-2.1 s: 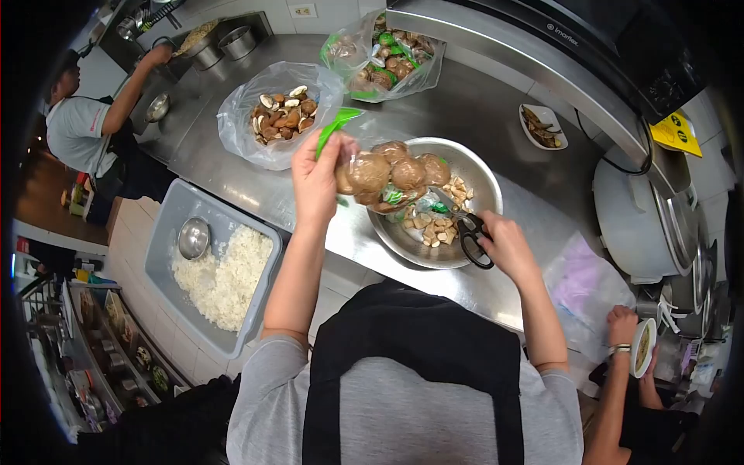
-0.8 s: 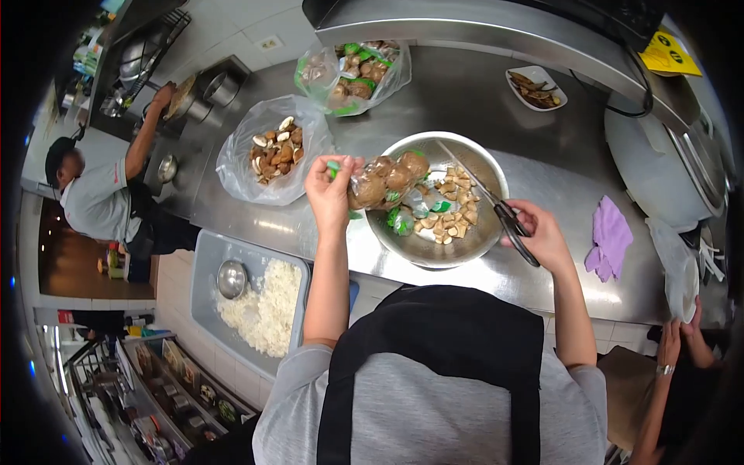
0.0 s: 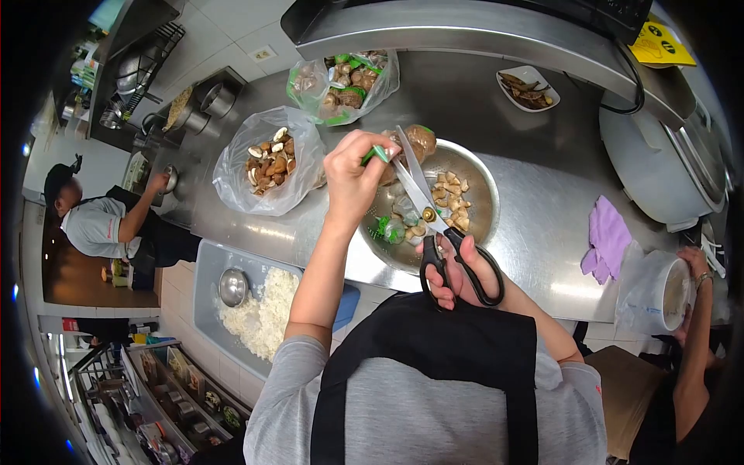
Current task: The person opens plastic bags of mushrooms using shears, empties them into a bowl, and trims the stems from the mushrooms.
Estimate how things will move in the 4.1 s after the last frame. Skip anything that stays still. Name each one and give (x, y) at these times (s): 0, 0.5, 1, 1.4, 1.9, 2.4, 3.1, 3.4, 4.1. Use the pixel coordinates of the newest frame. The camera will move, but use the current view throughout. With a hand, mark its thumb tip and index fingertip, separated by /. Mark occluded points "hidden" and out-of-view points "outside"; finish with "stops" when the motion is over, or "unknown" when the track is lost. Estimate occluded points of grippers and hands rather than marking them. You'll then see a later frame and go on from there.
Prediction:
black-handled kitchen shears: (430, 216) (422, 207) (424, 191) (421, 186) (430, 181) (411, 187) (423, 211) (545, 194) (515, 207)
small clear and green mushroom bag: (401, 153) (395, 146) (429, 149) (416, 174) (437, 178) (418, 171) (395, 214) (377, 199) (423, 194)
left hand: (387, 146)/(385, 144) (373, 150)/(367, 152) (412, 172)/(408, 169) (401, 194)/(398, 193) (421, 204)/(417, 203) (412, 214)/(406, 216) (362, 176)/(366, 180) (315, 164)/(318, 168) (426, 151)/(414, 157)
right hand: (472, 231)/(418, 250) (465, 232)/(417, 236) (471, 208)/(416, 221) (483, 179)/(419, 215) (487, 176)/(431, 208) (462, 179)/(422, 210) (451, 256)/(424, 238) (541, 228)/(531, 209) (448, 189)/(447, 178)

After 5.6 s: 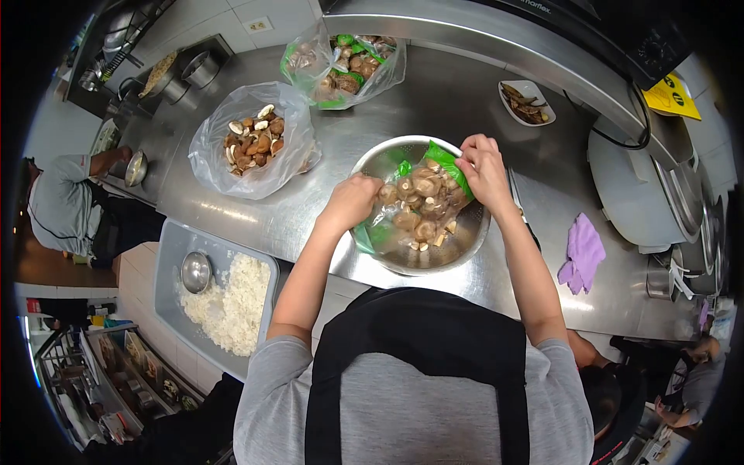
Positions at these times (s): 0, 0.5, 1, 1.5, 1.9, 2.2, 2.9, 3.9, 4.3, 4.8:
small clear and green mushroom bag: (415, 195) (415, 192) (416, 196) (412, 181) (402, 176) (410, 185) (396, 200) (429, 175) (419, 172) (432, 161)
left hand: (375, 195)/(378, 188) (375, 190)/(376, 180) (432, 136)/(429, 134) (420, 106)/(428, 121) (346, 75)/(379, 86) (358, 75)/(389, 88) (324, 101)/(353, 116) (385, 114)/(388, 91) (388, 119)/(385, 113) (409, 176)/(414, 161)
right hand: (459, 163)/(465, 161) (471, 143)/(475, 142) (456, 161)/(448, 155) (465, 138)/(454, 139) (447, 150)/(440, 138) (442, 133)/(430, 114) (429, 150)/(414, 148) (493, 127)/(493, 131) (419, 192)/(411, 160) (475, 153)/(470, 147)

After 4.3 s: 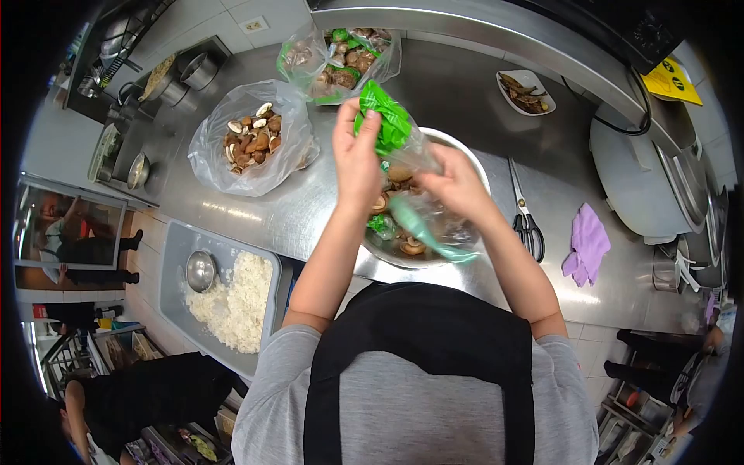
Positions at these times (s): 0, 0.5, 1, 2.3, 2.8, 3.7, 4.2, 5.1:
small clear and green mushroom bag: (413, 163) (427, 151) (413, 162) (480, 182) (473, 189) (420, 205) (420, 218) hidden
left hand: (378, 110)/(375, 105) (404, 167)/(408, 152) (386, 185)/(395, 176) (472, 198)/(473, 190) (466, 209)/(471, 190) (421, 204)/(428, 196) (418, 228)/(420, 199) (381, 151)/(382, 138)
right hand: (414, 183)/(406, 152) (470, 142)/(465, 136) (457, 142)/(450, 134) (521, 176)/(518, 167) (487, 202)/(488, 209) (428, 214)/(436, 197) (437, 215)/(444, 210) (545, 315)/(548, 318)

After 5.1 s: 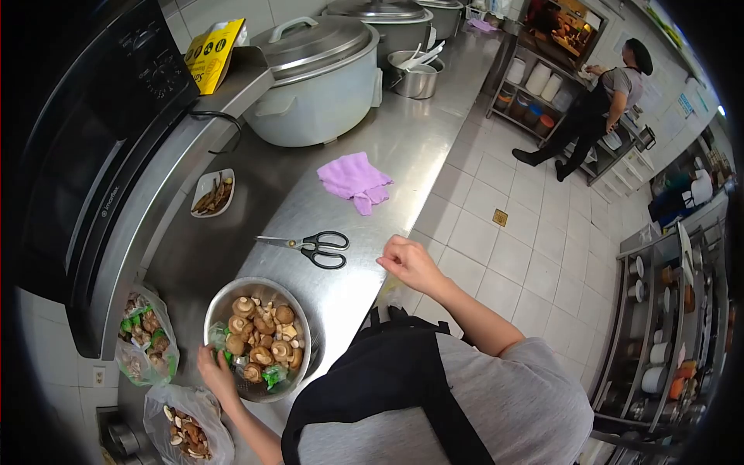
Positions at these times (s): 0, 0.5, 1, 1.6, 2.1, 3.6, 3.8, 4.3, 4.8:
black-handled kitchen shears: (298, 244) (302, 247) (299, 243) (322, 258) (312, 307) stops
round steel colander bowl: (257, 338) (267, 321) stops
brown shiitake mushroom: hidden hidden (239, 319) (228, 344) (236, 341) (240, 316) (245, 318) (250, 319) (219, 369)
left hand: (216, 352)/(206, 347) (235, 353)/(215, 344) (247, 325)/(237, 309) (221, 353)/(218, 334) (232, 349)/(225, 335) (233, 328)/(227, 319) (238, 328)/(232, 320) (243, 331)/(239, 321) (196, 381)/(200, 354)
right hand: (382, 261)/(389, 256) (335, 261)/(328, 248) (329, 255)/(314, 242) (342, 290)/(321, 271) (338, 312)/(306, 294) (331, 342)/(309, 315) (327, 343)/(303, 317) (319, 341)/(305, 318) (327, 340)/(311, 320)

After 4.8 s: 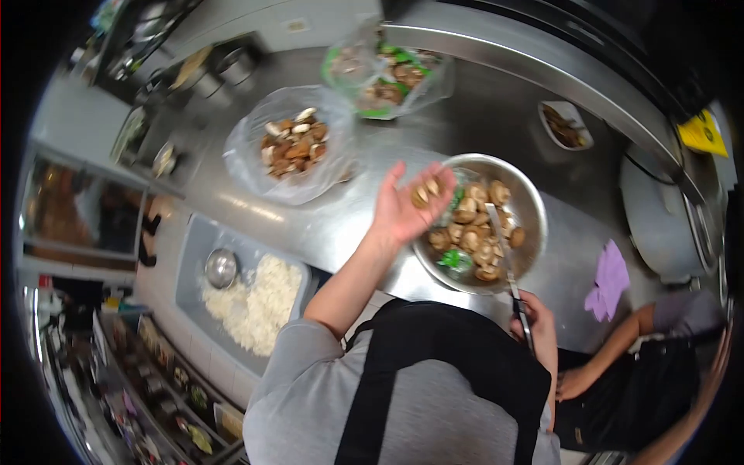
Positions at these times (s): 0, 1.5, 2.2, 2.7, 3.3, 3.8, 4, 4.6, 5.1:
black-handled kitchen shears: (513, 285) (509, 267) (506, 271) (511, 291) (512, 286) (499, 288) (498, 288) (539, 282) (530, 290)
brown shiitake mushroom: hidden (478, 200) (478, 206) (488, 197) (501, 215) (478, 218) (450, 213) hidden hidden
left hand: (400, 163)/(436, 164) (468, 195)/(472, 184) (473, 205)/(471, 192) (476, 193)/(482, 182) (488, 213)/(490, 201) (457, 179)/(490, 195) (428, 176)/(459, 186) (437, 189)/(443, 167) (493, 219)/(493, 216)
right hand: (504, 323)/(511, 293) (501, 304)/(533, 269) (505, 304)/(521, 279) (506, 325)/(510, 298) (504, 313)/(511, 284) (489, 315)/(499, 294) (494, 328)/(500, 303) (532, 314)/(534, 293) (518, 332)/(534, 304)

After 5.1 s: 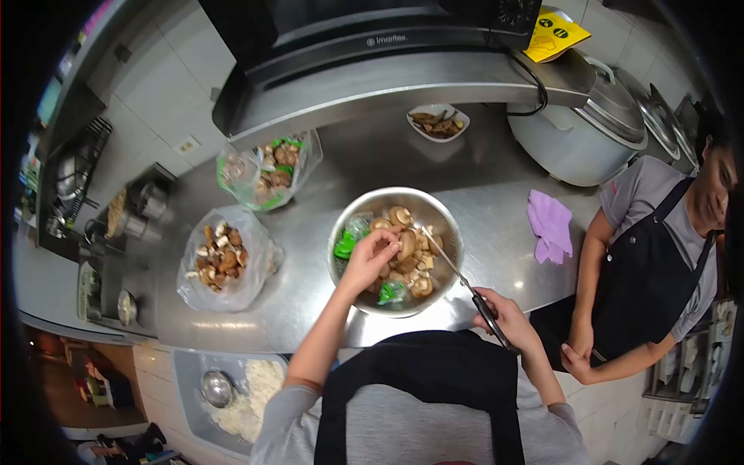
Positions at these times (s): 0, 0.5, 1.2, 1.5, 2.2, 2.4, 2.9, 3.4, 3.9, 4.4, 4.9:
black-handled kitchen shears: (464, 282) (445, 279) (436, 286) (437, 290) (437, 285) (438, 277) (437, 282) (435, 298) (471, 272) (466, 270) (445, 292)
brown shiitake mushroom: (402, 244) (383, 233) (388, 236) (381, 230) (395, 221) (395, 225) (399, 230) (373, 245) hidden hidden hidden
brown shiitake mushroom: hidden hidden hidden hidden hidden hidden hidden hidden hidden (429, 259) (375, 222)
left hand: (396, 244)/(397, 241) (373, 235)/(377, 218) (387, 245)/(378, 226) (392, 245)/(385, 227) (383, 224)/(378, 209) (384, 226)/(380, 212) (388, 233)/(385, 222) (349, 229)/(375, 221) (211, 243)/(204, 236) (427, 254)/(444, 245) (356, 219)/(370, 204)
right hand: (472, 323)/(476, 291) (451, 323)/(466, 276) (440, 319)/(458, 283) (440, 320)/(454, 302) (446, 320)/(440, 288) (442, 313)/(440, 282) (439, 312)/(438, 286) (440, 325)/(438, 303) (474, 300)/(472, 281) (469, 298)/(464, 284) (437, 330)/(453, 289)

